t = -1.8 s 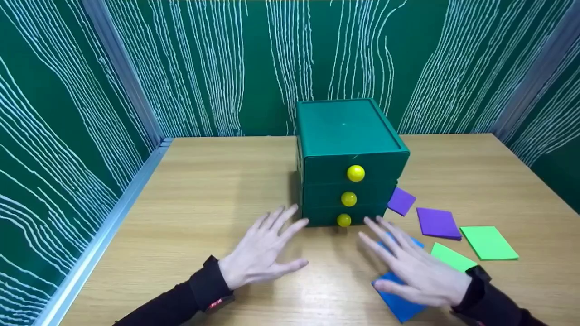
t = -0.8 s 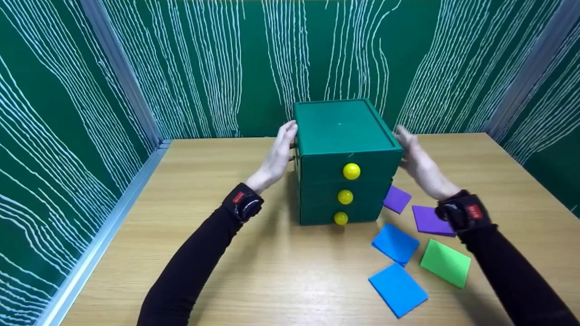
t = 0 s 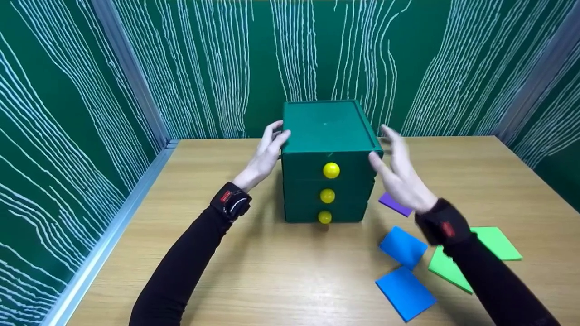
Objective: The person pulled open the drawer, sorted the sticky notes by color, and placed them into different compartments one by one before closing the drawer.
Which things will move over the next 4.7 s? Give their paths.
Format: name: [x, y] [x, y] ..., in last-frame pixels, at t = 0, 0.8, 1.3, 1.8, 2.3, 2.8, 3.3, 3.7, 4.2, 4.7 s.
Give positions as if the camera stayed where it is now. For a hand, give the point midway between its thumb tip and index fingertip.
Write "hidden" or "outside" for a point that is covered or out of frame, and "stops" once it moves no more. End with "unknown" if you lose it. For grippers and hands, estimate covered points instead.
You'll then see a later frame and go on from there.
green drawer with yellow knob: [331, 168] [331, 168] [331, 169] [335, 186] [338, 198] stops
blue sticky note pad: [405, 293] [405, 293] [405, 293] [405, 293] [405, 293] [405, 293] [404, 294] [404, 308] [412, 224] [348, 169]
right hand: [385, 139] [342, 174] [342, 180] [347, 201] [353, 229] [405, 266] [408, 308] [405, 316] [420, 239] [365, 174]

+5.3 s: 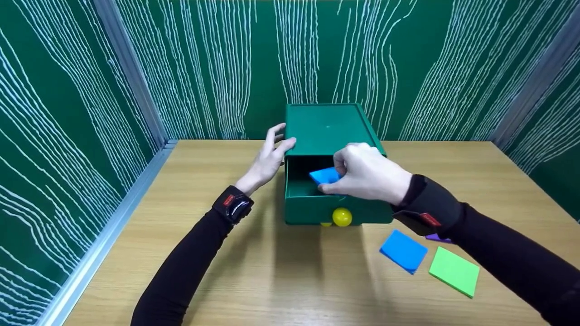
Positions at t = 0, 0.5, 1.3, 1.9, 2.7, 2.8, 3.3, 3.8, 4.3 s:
blue sticky note pad: [403, 252] [403, 252] [403, 252] [403, 252] [402, 255] [406, 255] [423, 247] [421, 220] [382, 180]
right hand: [345, 178] [343, 178] [439, 208] [410, 249] [413, 264] [418, 265] [450, 261] [453, 231] [411, 187]

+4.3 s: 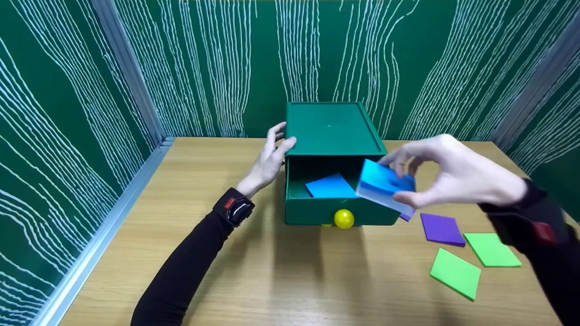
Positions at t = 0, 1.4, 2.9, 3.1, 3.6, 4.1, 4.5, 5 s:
green drawer with yellow knob: [343, 204] [343, 204] [343, 201] [342, 196] [336, 174] stops
blue sticky note pad: [387, 185] [345, 187] [346, 181] [346, 181] hidden hidden hidden hidden
left hand: [301, 129] [300, 129] [300, 130] [299, 130] [298, 131] [296, 135] [295, 145] [293, 156]
right hand: [413, 190] [371, 188] [365, 262] [362, 253] [346, 205] [343, 208] [342, 211] [336, 215]

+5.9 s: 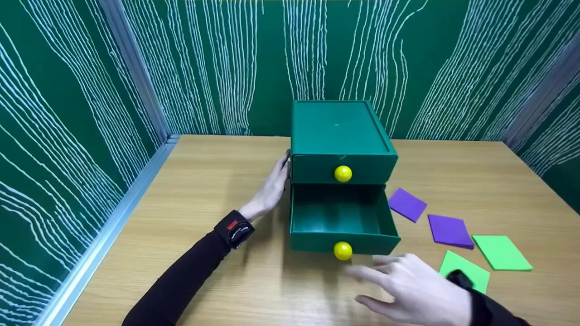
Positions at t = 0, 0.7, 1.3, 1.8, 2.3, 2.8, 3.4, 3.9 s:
purple sticky note pad: [450, 231] [449, 230] [455, 219] [427, 200] [366, 208] [351, 209] [352, 220] [352, 220]
right hand: [362, 286] [454, 234] [457, 223] [438, 212] [389, 219] [370, 222] [387, 209] [421, 193]

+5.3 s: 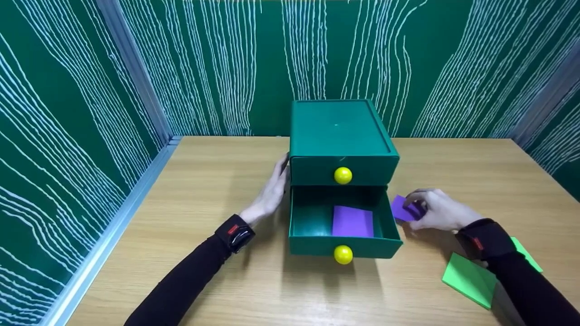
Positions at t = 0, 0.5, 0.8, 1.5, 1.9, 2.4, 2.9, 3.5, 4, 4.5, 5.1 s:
green drawer with yellow knob: [343, 239] [343, 239] [343, 239] [343, 239] [343, 239] [343, 239] [343, 239] [343, 239] [347, 232] [340, 204] [338, 197]
purple sticky note pad: [406, 209] [422, 198] [403, 210] [337, 219] [322, 222] [324, 223] [324, 223] [324, 223] [324, 223] hidden hidden
right hand: [419, 214] [436, 206] [423, 221] [357, 226] [341, 222] [393, 213] [439, 219] [423, 268] [386, 265] [371, 228] [355, 233]

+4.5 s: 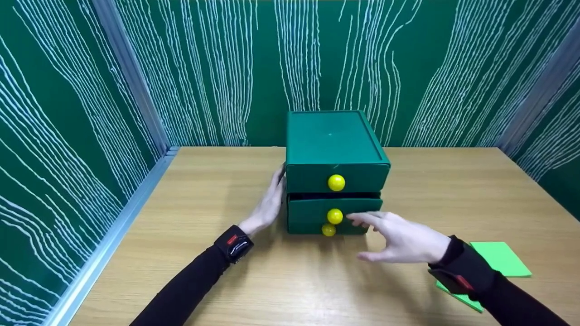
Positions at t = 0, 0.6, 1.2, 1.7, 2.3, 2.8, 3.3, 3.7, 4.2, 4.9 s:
green drawer with yellow knob: [329, 228] [329, 228] [328, 231] [332, 251] [334, 257] stops
green sticky note pad: [462, 296] [462, 296] [462, 296] [462, 296] [462, 296] [461, 283] [431, 260] [375, 235] [356, 234] [341, 244]
left hand: [296, 170] [296, 171] [295, 180] stops
right hand: [364, 233] [349, 239] [342, 249] [345, 281] [376, 305] [467, 283] [445, 266] [390, 238] [371, 240] [362, 242]

